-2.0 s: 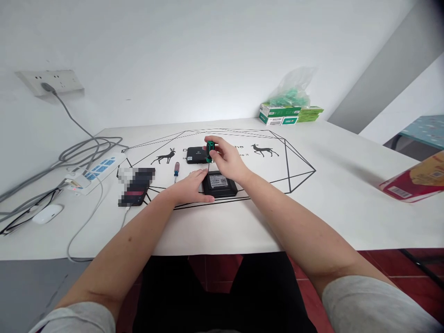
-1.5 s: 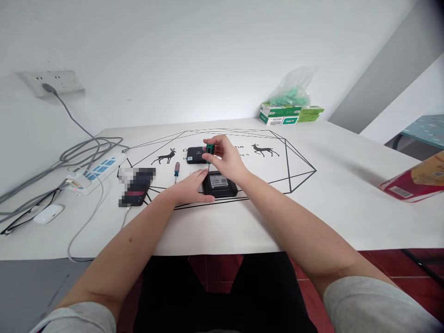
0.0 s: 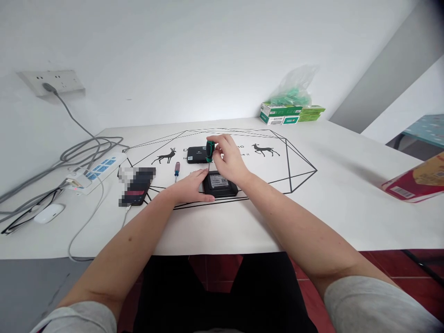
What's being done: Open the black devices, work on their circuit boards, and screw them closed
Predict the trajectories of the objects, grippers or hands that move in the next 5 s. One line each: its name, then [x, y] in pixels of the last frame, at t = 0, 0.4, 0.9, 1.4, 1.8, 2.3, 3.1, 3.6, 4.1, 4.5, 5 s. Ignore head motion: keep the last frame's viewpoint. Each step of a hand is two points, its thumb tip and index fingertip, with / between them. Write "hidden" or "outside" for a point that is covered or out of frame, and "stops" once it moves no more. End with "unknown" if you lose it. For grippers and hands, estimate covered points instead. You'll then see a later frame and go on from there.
right hand: [214, 151]/[205, 140] [210, 154]/[210, 137] [214, 150]/[204, 137] [211, 150]/[209, 134] [211, 151]/[208, 135] [211, 152]/[208, 132] [211, 153]/[208, 134] [212, 151]/[213, 131] [212, 152]/[211, 134] [209, 154]/[209, 134] [211, 151]/[214, 131]

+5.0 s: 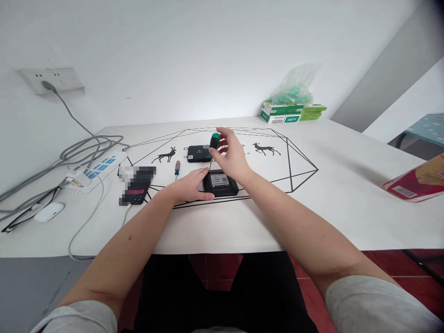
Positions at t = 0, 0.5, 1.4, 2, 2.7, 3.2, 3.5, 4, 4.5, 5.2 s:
right hand: [211, 150]/[215, 130] [211, 152]/[208, 134] [212, 150]/[213, 131] [210, 153]/[208, 134] [213, 150]/[213, 130] [211, 152]/[206, 136] [213, 150]/[208, 135] [211, 151]/[208, 134] [210, 152]/[208, 132] [211, 151]/[212, 132]

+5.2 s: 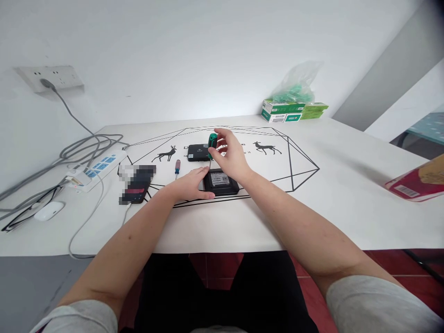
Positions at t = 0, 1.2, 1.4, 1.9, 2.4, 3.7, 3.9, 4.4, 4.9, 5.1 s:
green and black screwdriver: [212, 147] [212, 148] [212, 147] [214, 145] [214, 144] [215, 144] [216, 145] [212, 152] [210, 157] [211, 160]
left hand: [215, 196]/[209, 168] [215, 196]/[209, 168] [216, 197]/[209, 168] [215, 191]/[210, 168] [202, 171]/[202, 172] [190, 165]/[194, 167] [213, 190]/[212, 172] [214, 196]/[215, 169] [218, 196]/[216, 168] [218, 196]/[213, 168]
right hand: [211, 150]/[212, 131] [210, 151]/[209, 132] [211, 151]/[211, 131] [213, 147]/[216, 128] [214, 146]/[218, 127] [213, 147]/[217, 129] [214, 149]/[216, 130] [210, 155]/[208, 139] [202, 160]/[204, 149] [202, 154]/[208, 149]

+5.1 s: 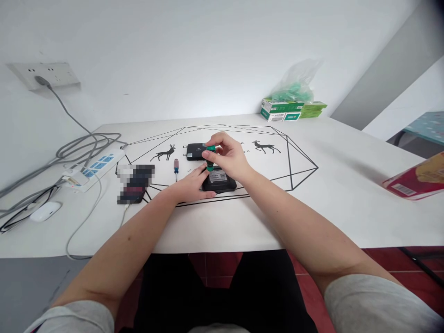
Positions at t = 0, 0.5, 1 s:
right hand: [202, 153]/[207, 148] [208, 147]/[202, 150] [200, 156]/[207, 147]

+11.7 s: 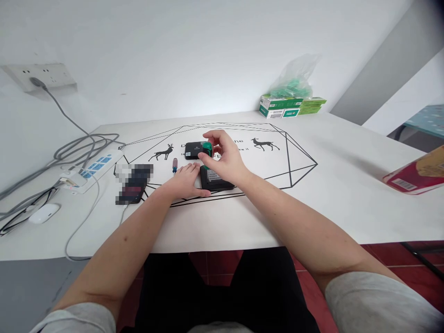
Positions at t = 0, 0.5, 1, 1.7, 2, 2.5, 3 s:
green and black screwdriver: [207, 154] [210, 151] [216, 144] [245, 134] [250, 160] stops
small red and blue screwdriver: [175, 167] [175, 167] [175, 167] [173, 164] [172, 163] [180, 157] [179, 154]
right hand: [202, 155]/[203, 138] [204, 151]/[207, 135] [212, 137]/[220, 126] [243, 125]/[246, 118] [247, 154]/[249, 150] [236, 147]/[242, 140] [223, 195]/[211, 167]

